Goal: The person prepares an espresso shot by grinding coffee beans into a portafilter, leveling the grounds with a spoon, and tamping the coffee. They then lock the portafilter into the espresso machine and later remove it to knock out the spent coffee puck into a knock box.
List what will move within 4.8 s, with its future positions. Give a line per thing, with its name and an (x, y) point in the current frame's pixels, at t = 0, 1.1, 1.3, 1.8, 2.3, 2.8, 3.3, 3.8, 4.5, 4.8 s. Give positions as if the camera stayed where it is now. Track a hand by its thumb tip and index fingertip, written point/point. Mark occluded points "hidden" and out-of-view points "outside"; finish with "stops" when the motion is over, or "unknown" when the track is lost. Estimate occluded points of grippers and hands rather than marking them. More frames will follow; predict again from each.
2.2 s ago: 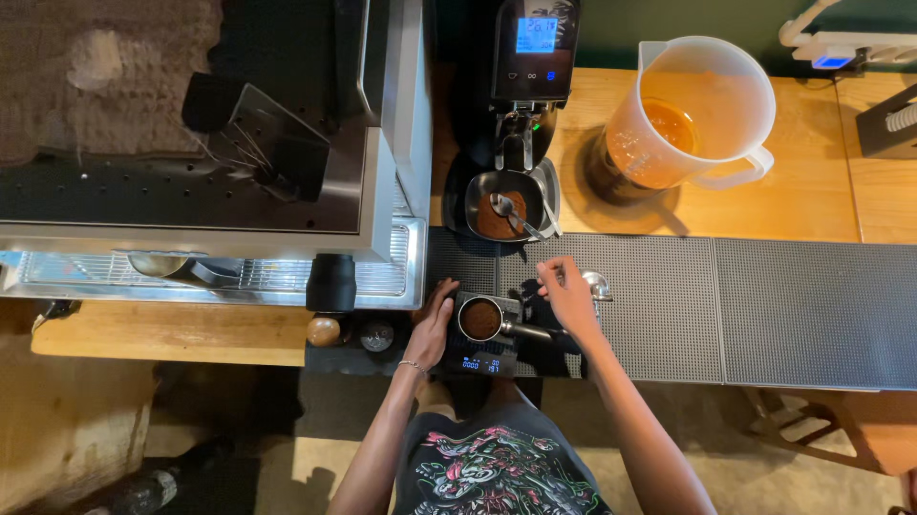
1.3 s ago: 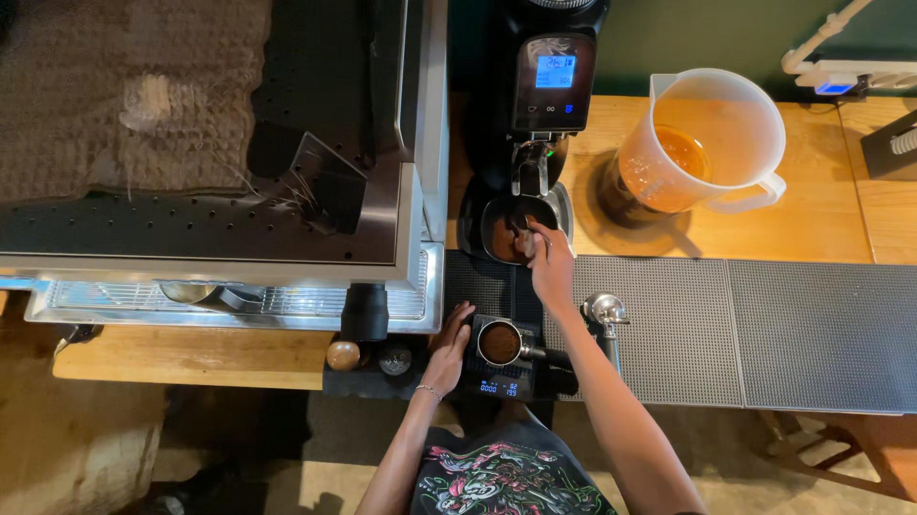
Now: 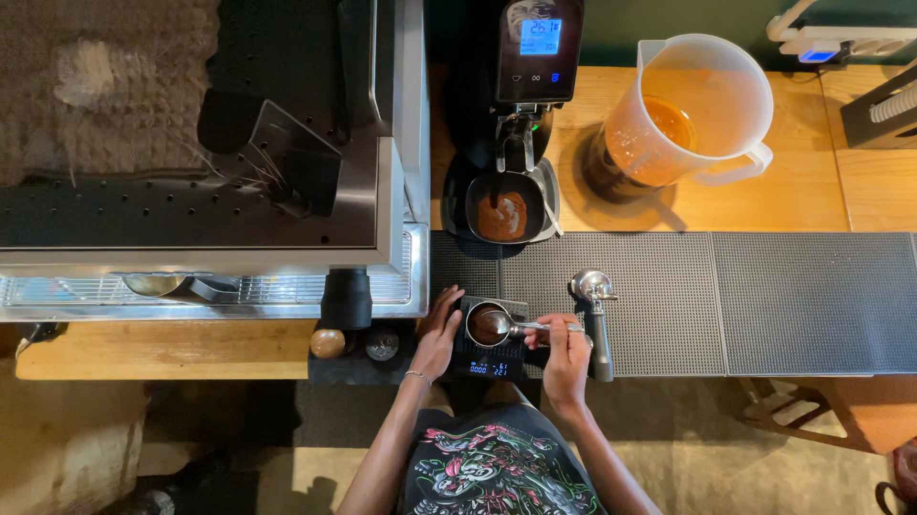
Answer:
metal spoon: (521, 325) (526, 224) (523, 232) (527, 324) (522, 330) (528, 323) (531, 319) (541, 270) (533, 288) (519, 331)
right hand: (560, 319)/(538, 323) (556, 245)/(541, 235) (528, 257)/(523, 235) (564, 321)/(542, 324) (550, 325)/(528, 331) (564, 318)/(544, 322) (569, 311)/(549, 318) (589, 270)/(567, 272) (571, 297)/(548, 296) (551, 332)/(533, 337)

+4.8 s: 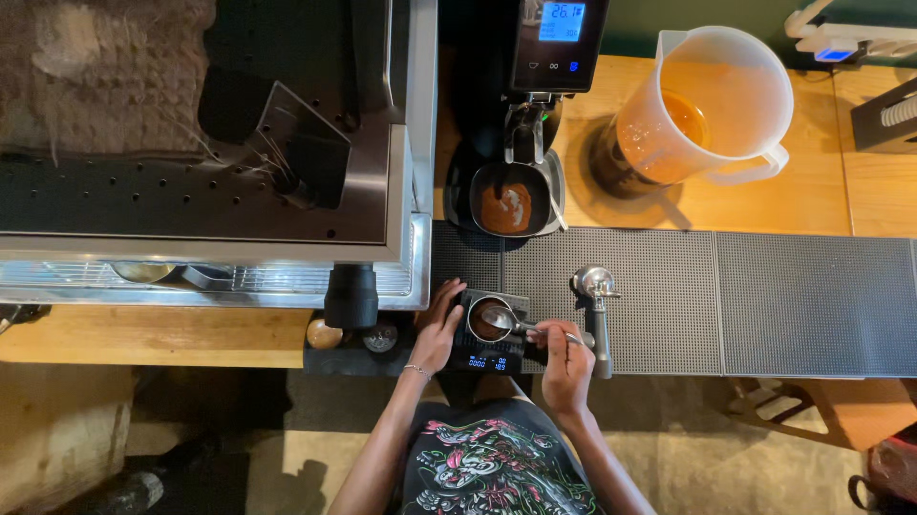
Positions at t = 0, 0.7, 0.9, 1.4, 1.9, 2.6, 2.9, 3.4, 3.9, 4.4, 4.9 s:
metal spoon: (521, 325) (522, 321) (525, 317) (533, 299) (530, 219) (518, 321) (516, 324) (529, 324) (532, 322) (533, 314) (531, 217)
right hand: (555, 327)/(536, 332) (563, 315)/(540, 323) (570, 310)/(549, 315) (581, 293)/(560, 297) (544, 241)/(542, 218) (545, 329)/(528, 328) (542, 329)/(525, 331) (569, 324)/(547, 328) (575, 323)/(554, 325) (581, 312)/(560, 315) (560, 240)/(548, 230)

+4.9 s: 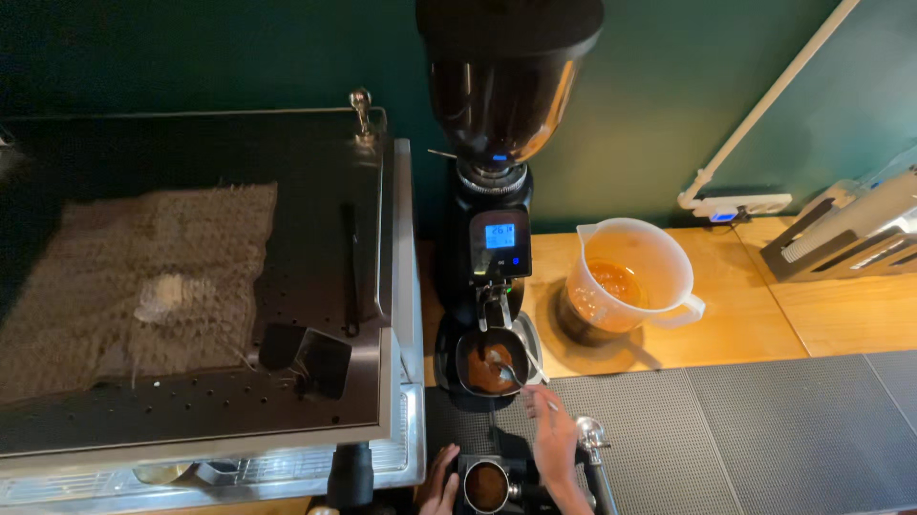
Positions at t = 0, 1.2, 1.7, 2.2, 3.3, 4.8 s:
portafilter with black handle: (509, 491) (509, 491) (508, 489) outside outside outside
metal dosing ring: (486, 486) (486, 486) (483, 483) outside outside outside
left hand: (455, 472)/(457, 446) (457, 476)/(460, 452) outside outside outside outside
right hand: (539, 396)/(527, 388) (536, 392)/(527, 384) (536, 514)/(536, 483) outside outside outside

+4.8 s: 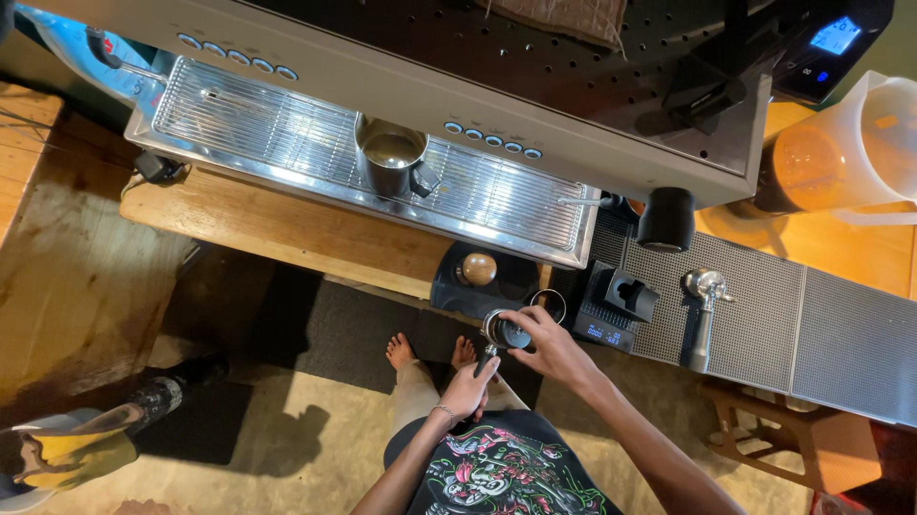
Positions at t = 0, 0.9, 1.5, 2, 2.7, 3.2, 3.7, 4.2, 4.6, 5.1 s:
portafilter with black handle: (491, 348) (492, 347) (449, 339) (453, 332) (446, 333) (439, 334) (438, 334) (443, 338) (410, 349) (360, 322)
round dark coffee distributor: (513, 332) (506, 328) (508, 304) (510, 285) stops
tamper with wooden knob: (479, 267) (479, 267) (479, 267) (470, 306) (451, 306) (446, 301) (454, 310) (468, 269) (484, 266) (484, 266)
left hand: (497, 361)/(496, 384) (499, 359)/(496, 375) (451, 349)/(450, 368) (459, 344)/(456, 357) (456, 350)/(451, 355) (451, 350)/(448, 348) (451, 350)/(448, 346) (449, 363)/(435, 372) (412, 378)/(395, 385) (343, 353)/(325, 353)
right hand: (510, 355)/(502, 314) (505, 353)/(498, 311) (476, 298)/(493, 258) (471, 323)/(466, 286) (420, 302)/(441, 302) (427, 301)/(435, 296) (434, 319)/(452, 292) (472, 281)/(464, 255) (414, 298)/(409, 299) (364, 350)/(351, 298)

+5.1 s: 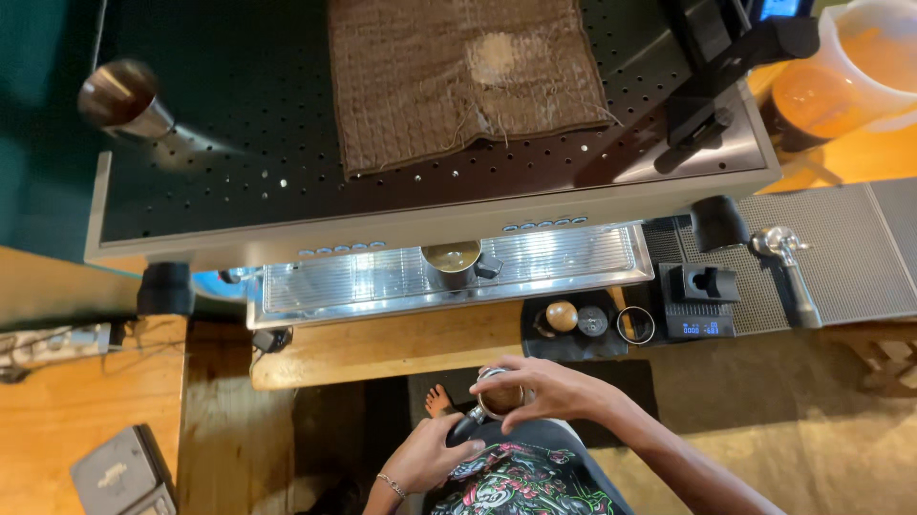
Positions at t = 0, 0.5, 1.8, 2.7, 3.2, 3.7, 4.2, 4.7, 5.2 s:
portafilter with black handle: (483, 409) (510, 347) (483, 261) (492, 261) (504, 266) stops
small steel pitcher: (454, 262) (454, 262) (424, 255) (399, 264) (458, 255) (486, 244) (486, 247) (486, 251) (505, 251)
left hand: (481, 443)/(465, 448) (499, 358)/(506, 396) (450, 269)/(415, 236) (436, 279)/(370, 244) (472, 256)/(442, 233) (482, 250)/(460, 235) (492, 265)/(457, 241) (508, 281)/(468, 242) (530, 270)/(477, 249)
right hand: (503, 434)/(472, 392) (494, 369)/(475, 357) (470, 245)/(480, 241) (517, 232)/(478, 240) (517, 234)/(490, 244) (526, 228)/(490, 242) (529, 229)/(490, 242) (524, 244)/(504, 248) (593, 304)/(584, 298)

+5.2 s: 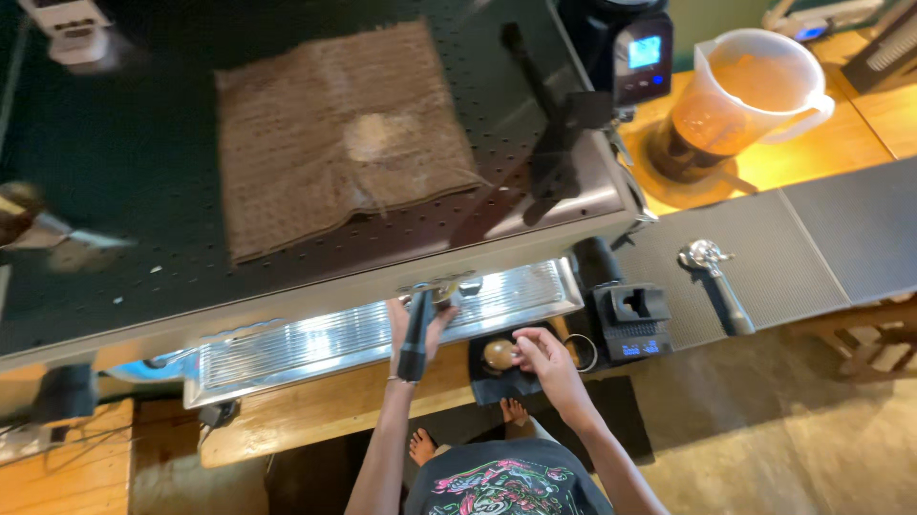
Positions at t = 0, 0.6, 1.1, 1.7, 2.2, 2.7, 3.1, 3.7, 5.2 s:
portafilter with grey handle: (714, 273) (714, 273) (718, 271) (711, 280) (661, 292) (661, 296) (662, 301) (662, 301) (648, 302)
metal dosing ring: (579, 353) (579, 353) (583, 353) (576, 354) (577, 352) (654, 292) (643, 296) stops
left hand: (461, 313)/(412, 296) (513, 378)/(498, 356) (595, 372)/(586, 328) (591, 373)/(579, 329) (591, 372)/(577, 328) (673, 312)/(657, 261) (660, 317)/(642, 271) (605, 340)/(587, 317) (607, 316)/(591, 292)
right hand: (521, 340)/(514, 334) (654, 342)/(648, 336) (711, 298)/(736, 279) (720, 293)/(702, 298) (671, 308)/(678, 299) (664, 309)/(678, 290) (685, 362)/(673, 331) (685, 331)/(676, 325) (673, 310)/(668, 287)

